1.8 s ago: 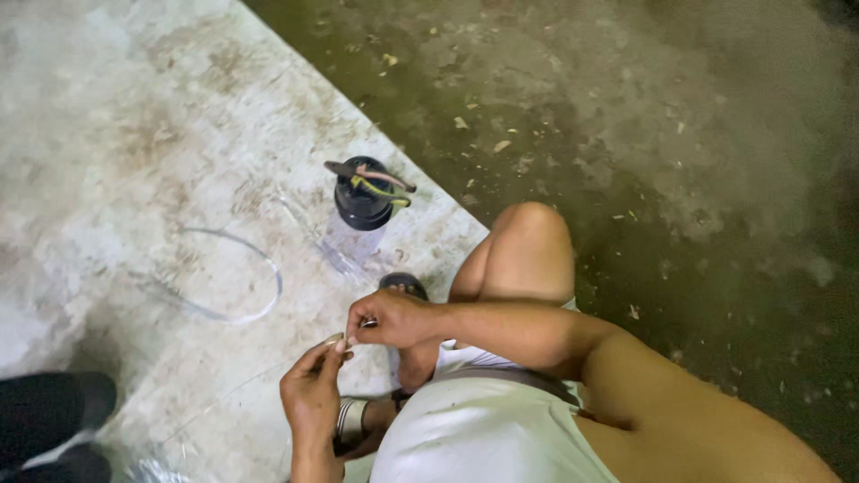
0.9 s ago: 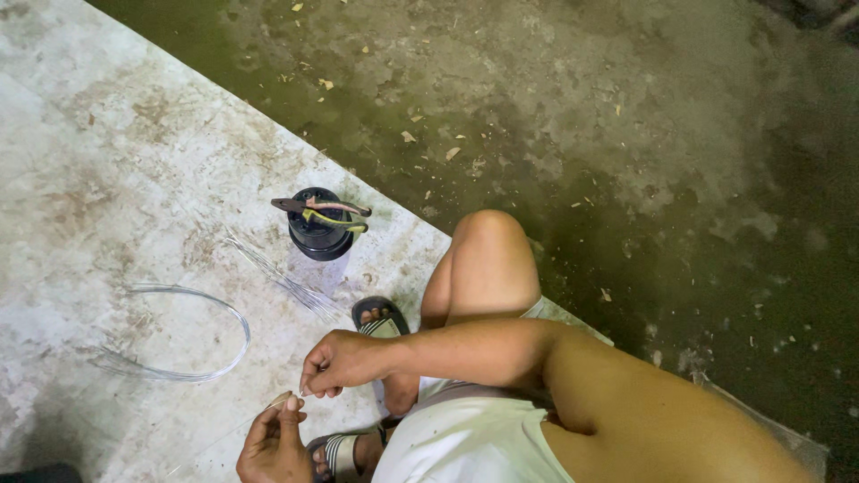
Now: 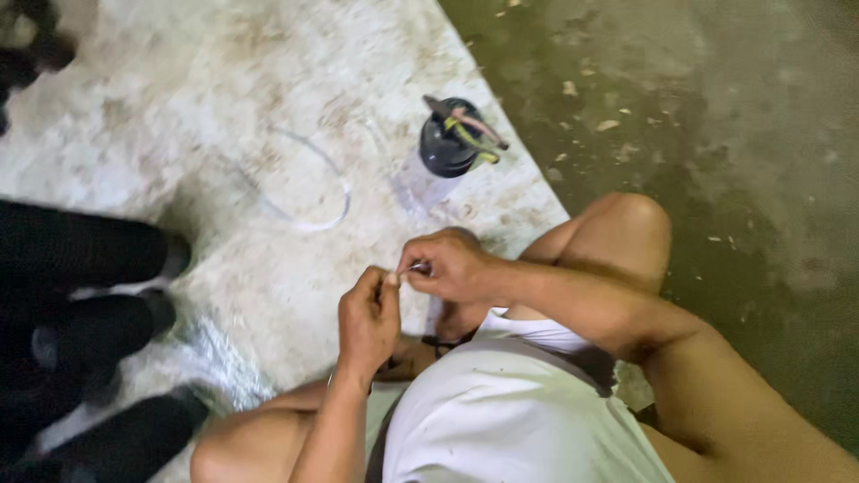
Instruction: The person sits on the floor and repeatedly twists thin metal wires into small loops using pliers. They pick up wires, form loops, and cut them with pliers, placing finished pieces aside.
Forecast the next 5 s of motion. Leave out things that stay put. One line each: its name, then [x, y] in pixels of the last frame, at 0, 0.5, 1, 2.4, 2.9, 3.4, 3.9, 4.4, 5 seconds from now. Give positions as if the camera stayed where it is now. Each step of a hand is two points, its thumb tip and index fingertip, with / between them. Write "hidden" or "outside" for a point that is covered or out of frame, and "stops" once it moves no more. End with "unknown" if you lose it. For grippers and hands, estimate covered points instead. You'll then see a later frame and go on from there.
small bunch of thin metal wires: [400, 274] [390, 276] [402, 282] [393, 276] [396, 253] [420, 267] [416, 282] [359, 263] [355, 248]
left hand: [391, 276]/[393, 291] [384, 281]/[384, 289] [392, 292]/[393, 294] [399, 288]/[405, 293] [406, 269]/[399, 261] [413, 275]/[414, 265] [392, 305]/[399, 296] [355, 276]/[365, 273] [361, 261]/[364, 245]
right hand: [411, 279]/[408, 272] [415, 279]/[399, 269] [417, 280]/[414, 281] [420, 281]/[415, 278] [425, 259]/[429, 256] [430, 265]/[453, 275] [516, 210]/[546, 222] [437, 136]/[430, 134] [446, 204]/[441, 199]

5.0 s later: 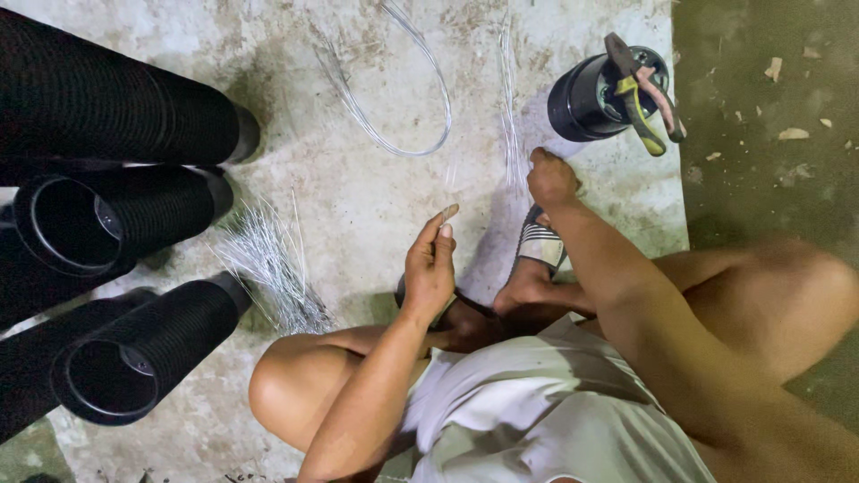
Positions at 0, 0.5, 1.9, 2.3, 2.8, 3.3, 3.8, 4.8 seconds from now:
small bunch of thin metal wires: [446, 211] [440, 200] [443, 203] [454, 188] [448, 206] [447, 205] [509, 199] [536, 228]
left hand: [449, 230]/[455, 209] [442, 223]/[450, 202] [446, 227]/[457, 208] [450, 215]/[468, 199] [444, 216]/[464, 195] [444, 216]/[465, 203] [476, 257]/[496, 256] [532, 251]/[538, 239]
right hand: [538, 166]/[534, 159] [545, 204]/[556, 200] [550, 247]/[545, 240] [476, 244]/[474, 243] [463, 248]/[460, 250] [461, 254]/[458, 254] [615, 124]/[584, 101] [551, 206]/[544, 205]

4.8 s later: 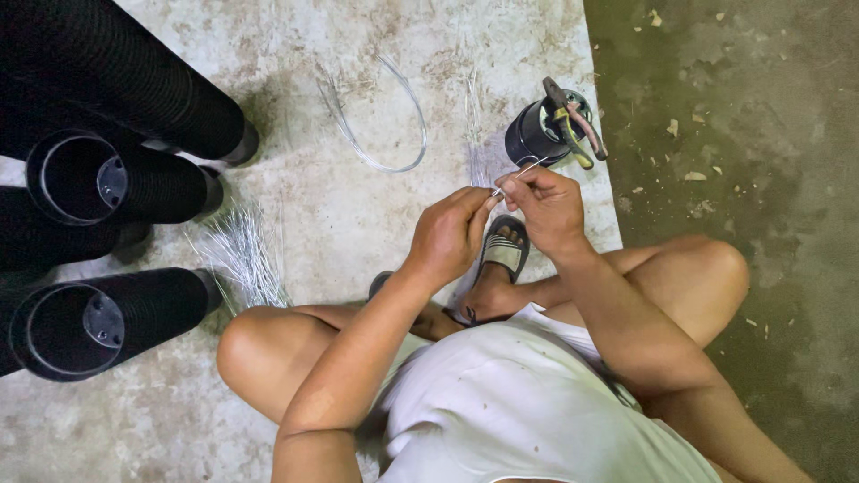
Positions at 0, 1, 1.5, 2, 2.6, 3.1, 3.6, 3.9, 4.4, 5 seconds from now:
small bunch of thin metal wires: [494, 195] [485, 211] [487, 226] [487, 229] [483, 221] [480, 226] [483, 240] [480, 232] [486, 242] [477, 237]
left hand: [490, 203]/[495, 195] [479, 222]/[480, 212] [484, 232]/[484, 224] [481, 237]/[485, 228] [478, 229]/[480, 223] [475, 229]/[477, 220] [478, 249]/[482, 240] [473, 235]/[474, 228] [480, 251]/[482, 245] [466, 240]/[470, 232]
right hand: [506, 183]/[501, 185] [495, 210]/[494, 215] [521, 214]/[515, 211] [515, 223]/[514, 219] [501, 227]/[499, 220] [491, 245]/[493, 234] [497, 232]/[492, 234] [487, 247]/[484, 247] [509, 235]/[502, 233] [489, 254]/[486, 256]

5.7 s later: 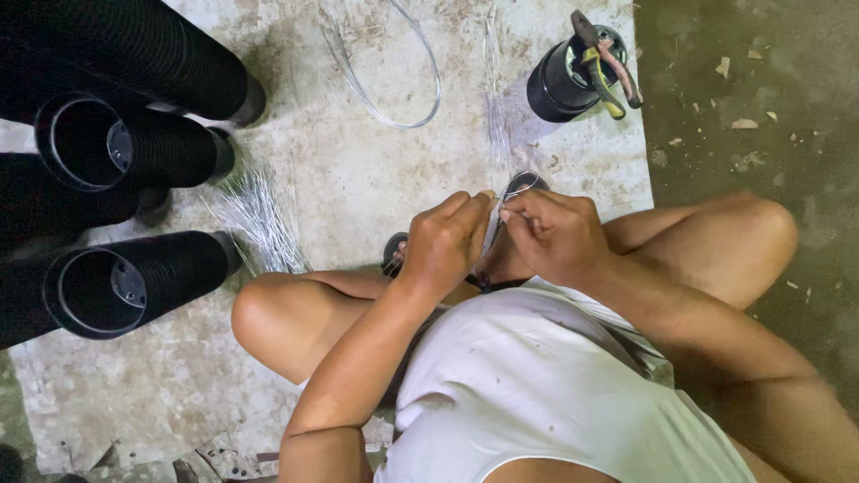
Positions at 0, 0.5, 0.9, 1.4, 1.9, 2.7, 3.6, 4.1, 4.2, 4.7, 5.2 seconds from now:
small bunch of thin metal wires: [497, 200] [511, 223] [501, 207] [501, 213] [503, 220] [506, 217] [508, 218] [518, 232] [518, 234] [512, 226] [511, 237]
left hand: [485, 209]/[490, 199] [499, 232]/[505, 224] [493, 219]/[496, 211] [494, 220]/[494, 218] [497, 227]/[494, 227] [501, 225]/[499, 226] [506, 223]/[504, 226] [508, 239]/[507, 235] [510, 247]/[510, 241] [502, 236]/[496, 236] [501, 250]/[505, 238]
right hand: [509, 215]/[509, 213] [520, 216]/[518, 219] [543, 194]/[524, 177] [510, 219]/[514, 207] [517, 229]/[513, 218] [514, 225]/[512, 234] [525, 224]/[526, 215] [524, 228]/[530, 237] [525, 230]/[529, 241] [524, 233]/[527, 220] [524, 245]/[530, 232]

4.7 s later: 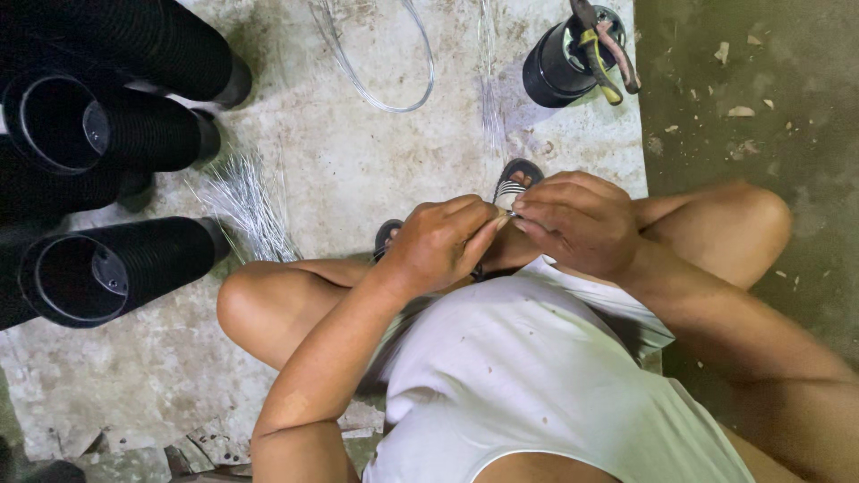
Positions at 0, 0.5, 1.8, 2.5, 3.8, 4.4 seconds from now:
pliers with yellow and pink handles: [600, 43] [600, 43] [600, 43] [600, 43] [596, 37] [580, 45]
small bunch of thin metal wires: [509, 213] [508, 225] [520, 269] [520, 246] [513, 59] [471, 51]
left hand: [498, 224]/[492, 224] [497, 238]/[502, 225] [505, 277]/[502, 279] [504, 262]/[503, 258] [476, 161]/[488, 153] [434, 167]/[444, 156]
right hand: [521, 221]/[525, 208] [520, 233]/[528, 220] [541, 270]/[539, 268] [546, 256]/[550, 252] [583, 86]/[612, 27] [583, 82]/[602, 68]

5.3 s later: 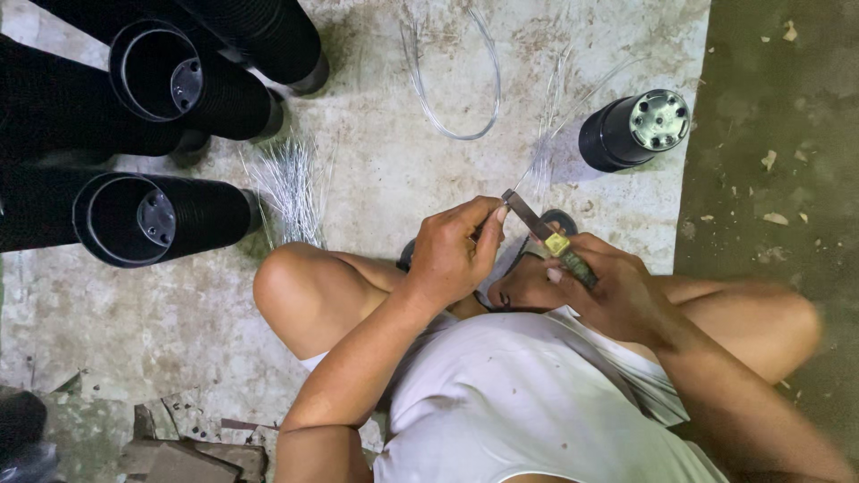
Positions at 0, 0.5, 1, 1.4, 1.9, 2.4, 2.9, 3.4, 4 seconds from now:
small bunch of thin metal wires: [570, 114] [573, 119] [603, 114] [609, 120] [617, 122] [624, 122] [633, 120] stops
left hand: [503, 213]/[505, 208] [506, 216]/[503, 216] [507, 210]/[517, 217] [503, 210]/[516, 223] [505, 214]/[520, 225] [515, 214]/[509, 192] stops

